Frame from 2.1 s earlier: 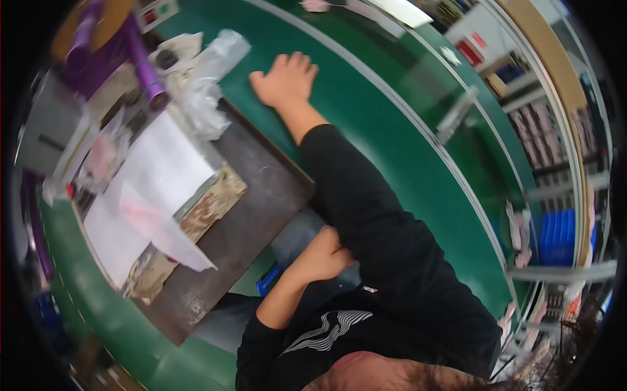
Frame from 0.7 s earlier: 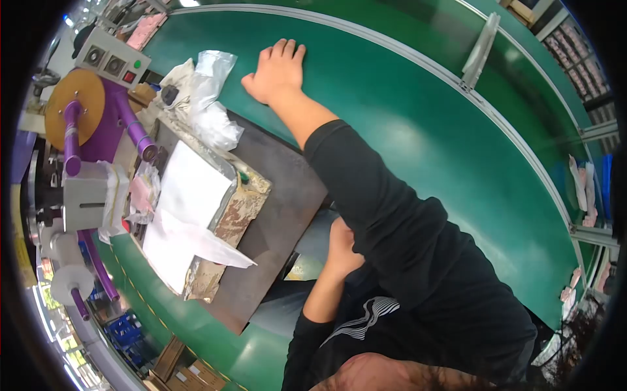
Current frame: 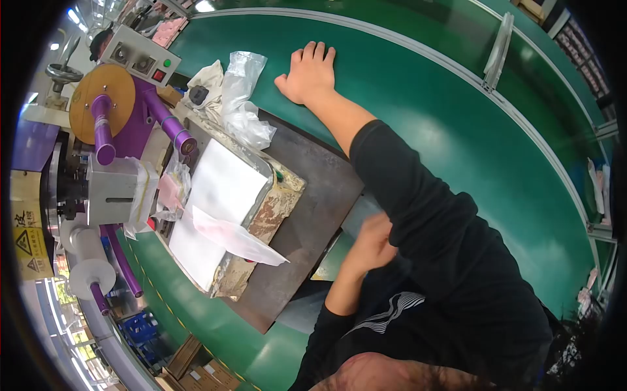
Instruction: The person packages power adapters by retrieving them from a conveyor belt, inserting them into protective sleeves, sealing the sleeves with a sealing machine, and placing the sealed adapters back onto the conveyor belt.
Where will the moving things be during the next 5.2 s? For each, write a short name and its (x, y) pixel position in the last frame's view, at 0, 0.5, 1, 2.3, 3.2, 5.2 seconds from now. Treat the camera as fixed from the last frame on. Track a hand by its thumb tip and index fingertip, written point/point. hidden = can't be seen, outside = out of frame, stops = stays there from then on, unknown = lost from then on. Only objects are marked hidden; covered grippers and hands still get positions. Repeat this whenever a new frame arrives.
left hand: (398, 235)/(404, 221) (420, 193)/(415, 168) (441, 222)/(451, 200) (376, 212)/(376, 200) (376, 194)/(377, 191) (324, 351)/(309, 343)

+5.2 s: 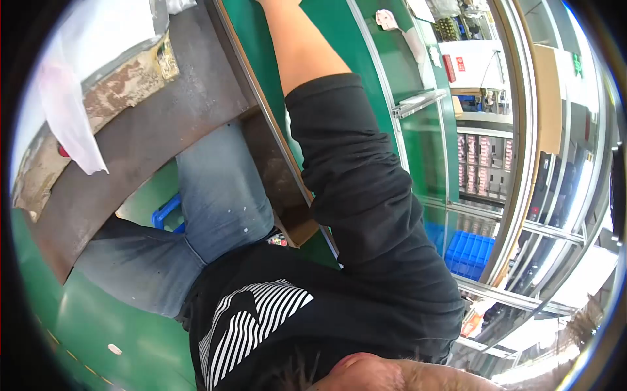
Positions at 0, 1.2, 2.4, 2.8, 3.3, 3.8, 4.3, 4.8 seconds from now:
pink power adapter with sleeved cable: hidden hidden hidden (59, 301) (33, 244) hidden (50, 299) (443, 198)
pink power adapter with sleeved cable: (386, 20) (402, 27) hidden hidden hidden hidden hidden hidden
right hand: outside (374, 33)/(378, 15) unknown

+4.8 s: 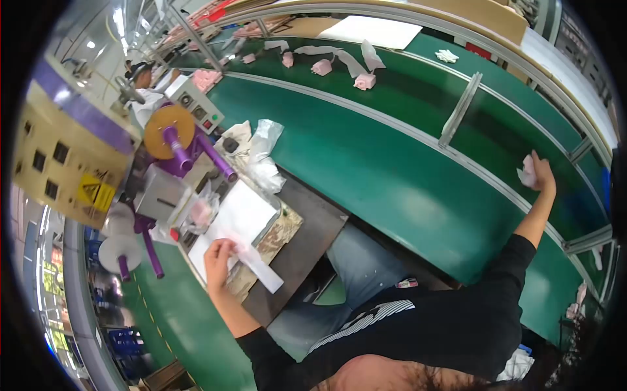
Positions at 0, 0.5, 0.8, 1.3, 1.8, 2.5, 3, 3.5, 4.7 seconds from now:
pink power adapter with sleeved cable: (529, 171) (555, 187) stops
pink power adapter with sleeved cable: (201, 210) (201, 210) (201, 210) (199, 222) (237, 334) (236, 319) (234, 321) (236, 317) (454, 139)
pink power adapter with sleeved cable: (364, 81) (364, 81) (374, 83) (295, 152) (197, 213) stops
left hand: (226, 243)/(231, 244) (226, 225)/(221, 232) (220, 232)/(208, 237) (208, 235)/(195, 228) (238, 335)/(207, 326) (216, 318)/(203, 308) (214, 317)/(205, 310) (215, 315)/(206, 306) (353, 284)/(352, 280)
right hand: (532, 148)/(531, 154) (375, 80)/(367, 65) (375, 89)/(368, 77) (295, 179)/(290, 166) (193, 226)/(197, 205) (214, 223)/(210, 205) (278, 267)/(267, 246) (281, 248)/(274, 217) (458, 137)/(450, 132)

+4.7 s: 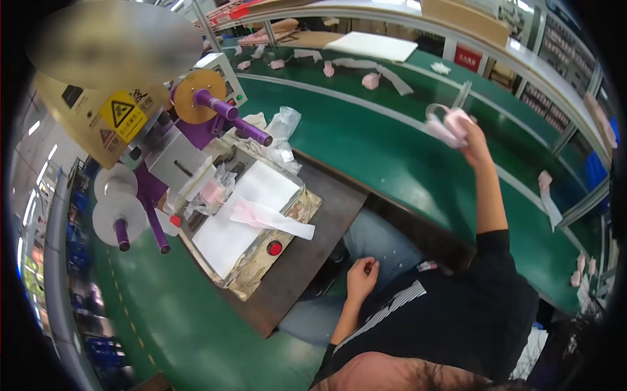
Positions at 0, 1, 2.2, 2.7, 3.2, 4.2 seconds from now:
pink power adapter with sleeved cable: (457, 123) (528, 142) stops
left hand: (375, 263)/(373, 260) (370, 263)/(363, 262) (364, 257)/(359, 253) (367, 260)/(365, 257) (322, 359)/(334, 361) (376, 359)/(385, 360)
right hand: (461, 119)/(453, 117) (363, 147)/(363, 137) (361, 145)/(362, 139) stops

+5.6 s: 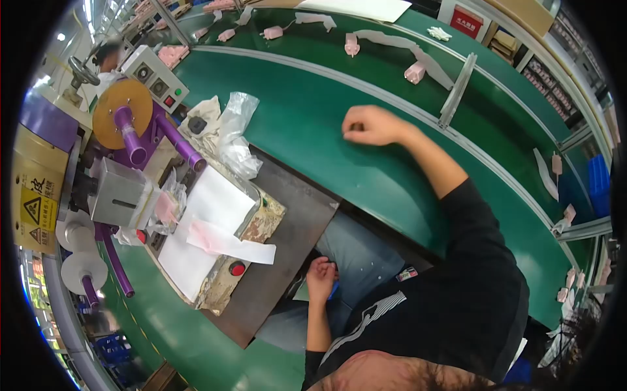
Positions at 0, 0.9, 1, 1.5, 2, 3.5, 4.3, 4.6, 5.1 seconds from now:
pink power adapter with sleeved cable: (167, 207) (167, 207) (167, 207) (165, 211) (244, 334) (245, 358) (532, 152) (533, 172) (533, 172)
pink power adapter with sleeved cable: (415, 71) (428, 31) (418, 26) (212, 232) (155, 224) (166, 211) stops
pink power adapter with sleeved cable: (352, 45) (352, 45) (352, 45) (352, 45) (352, 45) (352, 45) (352, 45) (352, 45) (410, 63)
left hand: (333, 264)/(331, 262) (311, 277)/(307, 285) (229, 263)/(232, 278) (184, 234)/(177, 231) (216, 342)/(199, 326) (215, 390)/(190, 369) (207, 264)/(207, 263) (186, 242)/(184, 243) (200, 243)/(188, 241)
right hand: (352, 137)/(352, 134) (428, 34)/(423, 26) (424, 37)/(416, 24) (234, 239)/(212, 216) (165, 233)/(163, 208) (223, 331)/(225, 356) (529, 151)/(539, 144) (472, 69)/(470, 60) (413, 62)/(406, 52)

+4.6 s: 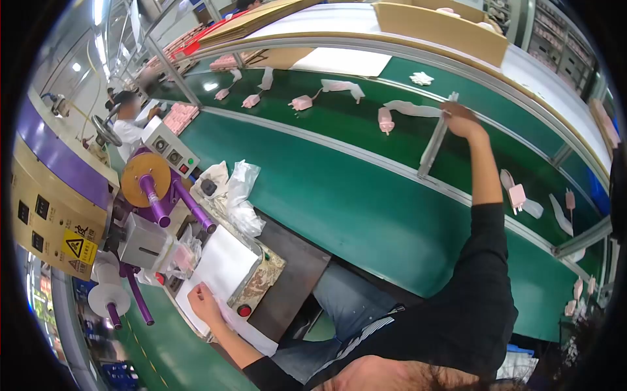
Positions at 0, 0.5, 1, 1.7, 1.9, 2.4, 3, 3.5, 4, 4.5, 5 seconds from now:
pink power adapter with sleeved cable: (182, 257) (182, 257) (182, 257) outside outside (229, 378) (225, 368) (229, 363) (240, 375) (256, 390) (490, 161)
pink power adapter with sleeved cable: (385, 120) (388, 126) (332, 149) (187, 263) (182, 261) (175, 263) (177, 262) (185, 259) stops
left hand: (201, 286)/(199, 287) (212, 287)/(203, 285) (205, 287)/(192, 279) outside/(193, 390) outside (205, 379)/(197, 366) (196, 362)/(196, 350) (198, 354)/(199, 342) (206, 369)/(208, 354) (260, 390)/(224, 371) (278, 329)/(267, 306)
right hand: (444, 116)/(442, 106) (392, 117)/(385, 109) (336, 129)/(318, 141) (189, 271)/(191, 267) (185, 270)/(182, 252) (175, 272)/(172, 257) (175, 270)/(171, 255) (192, 272)/(190, 256) (264, 310)/(247, 279) (269, 390)/(255, 390) (494, 172)/(498, 165)

